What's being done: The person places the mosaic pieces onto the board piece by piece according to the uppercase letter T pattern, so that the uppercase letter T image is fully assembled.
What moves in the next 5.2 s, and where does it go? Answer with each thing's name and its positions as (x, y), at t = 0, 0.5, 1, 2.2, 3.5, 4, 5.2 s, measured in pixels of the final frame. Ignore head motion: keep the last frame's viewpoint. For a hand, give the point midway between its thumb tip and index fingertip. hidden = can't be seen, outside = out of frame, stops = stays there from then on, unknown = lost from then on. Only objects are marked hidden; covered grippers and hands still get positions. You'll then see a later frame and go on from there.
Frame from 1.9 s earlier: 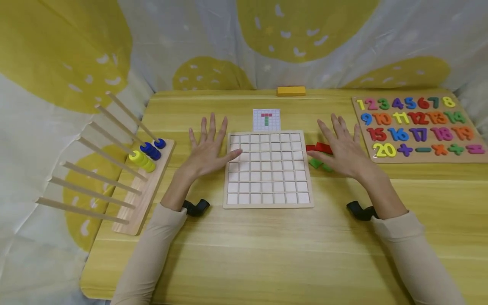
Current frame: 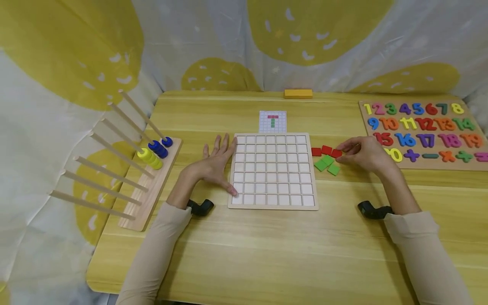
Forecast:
red square tile: (336, 153) (337, 148) (313, 141) (284, 147) stops
right hand: (334, 155) (332, 149) (310, 141) (279, 149) (309, 144) (324, 149) (325, 149)

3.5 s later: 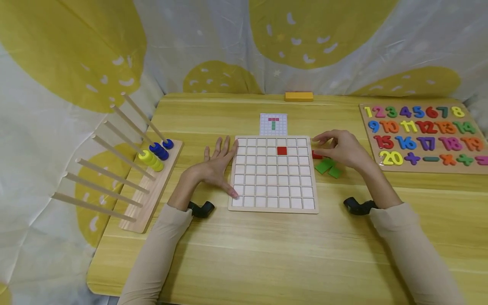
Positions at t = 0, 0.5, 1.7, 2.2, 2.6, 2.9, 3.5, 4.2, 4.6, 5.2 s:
red square tile: (327, 153) (327, 153) (327, 150) (327, 151) (325, 148) (321, 142) (283, 147) (272, 150) stops
right hand: (310, 147) (324, 151) (326, 151) (326, 152) (324, 148) (319, 143) (281, 149) (269, 152) stops

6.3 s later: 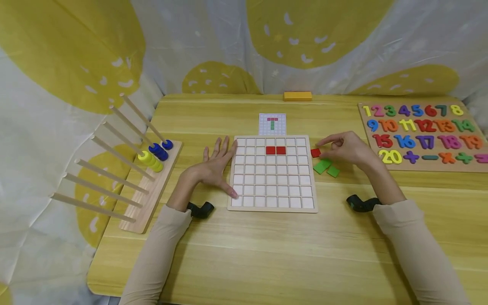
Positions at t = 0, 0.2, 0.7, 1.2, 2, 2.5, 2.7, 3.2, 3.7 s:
red square tile: (315, 152) (315, 152) (316, 152) (316, 150) (316, 149) (302, 142) (290, 143) (266, 149) (263, 149)
right hand: (314, 150) (312, 152) (311, 153) (314, 151) (315, 150) (300, 144) (288, 146) (265, 150) (261, 151)

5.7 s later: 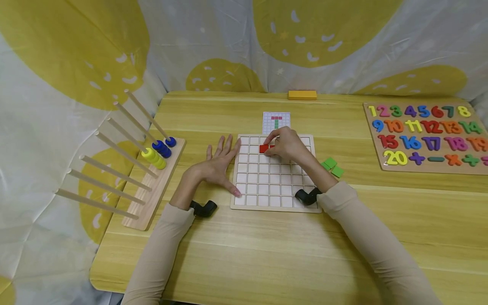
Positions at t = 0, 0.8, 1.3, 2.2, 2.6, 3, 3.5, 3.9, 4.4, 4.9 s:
green square tile: (330, 163) (330, 163) (330, 163) (330, 161) (330, 159) (333, 157) (333, 157) (331, 158) (331, 156) (311, 149)
right hand: (260, 151) (266, 146) (315, 148) (326, 158) (327, 155) (332, 153) (331, 156) (330, 158) (329, 156) (309, 150)

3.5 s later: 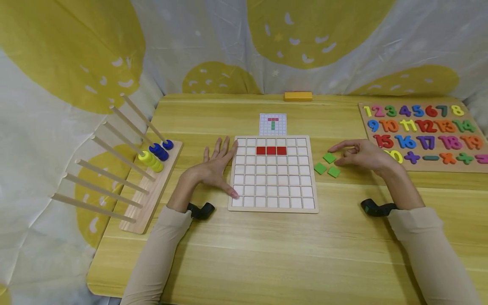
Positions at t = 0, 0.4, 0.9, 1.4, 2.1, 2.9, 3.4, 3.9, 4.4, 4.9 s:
green square tile: (329, 158) (327, 158) (327, 157) (307, 150) (276, 156) (271, 159) stops
right hand: (327, 156) (326, 158) (325, 157) (305, 151) (275, 158) (269, 161) (268, 161) (267, 161) (266, 161) (272, 156)

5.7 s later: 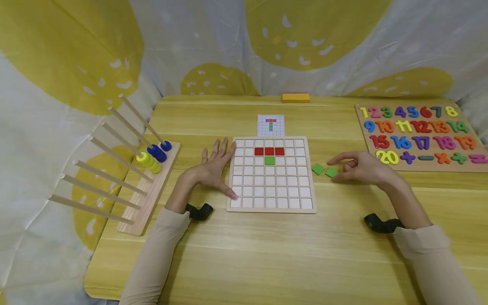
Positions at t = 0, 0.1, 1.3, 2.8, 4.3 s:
green square tile: (332, 172) (332, 172) (331, 172) (288, 161) (269, 170)
right hand: (326, 171) (327, 172) (328, 174) (287, 162) (264, 171)

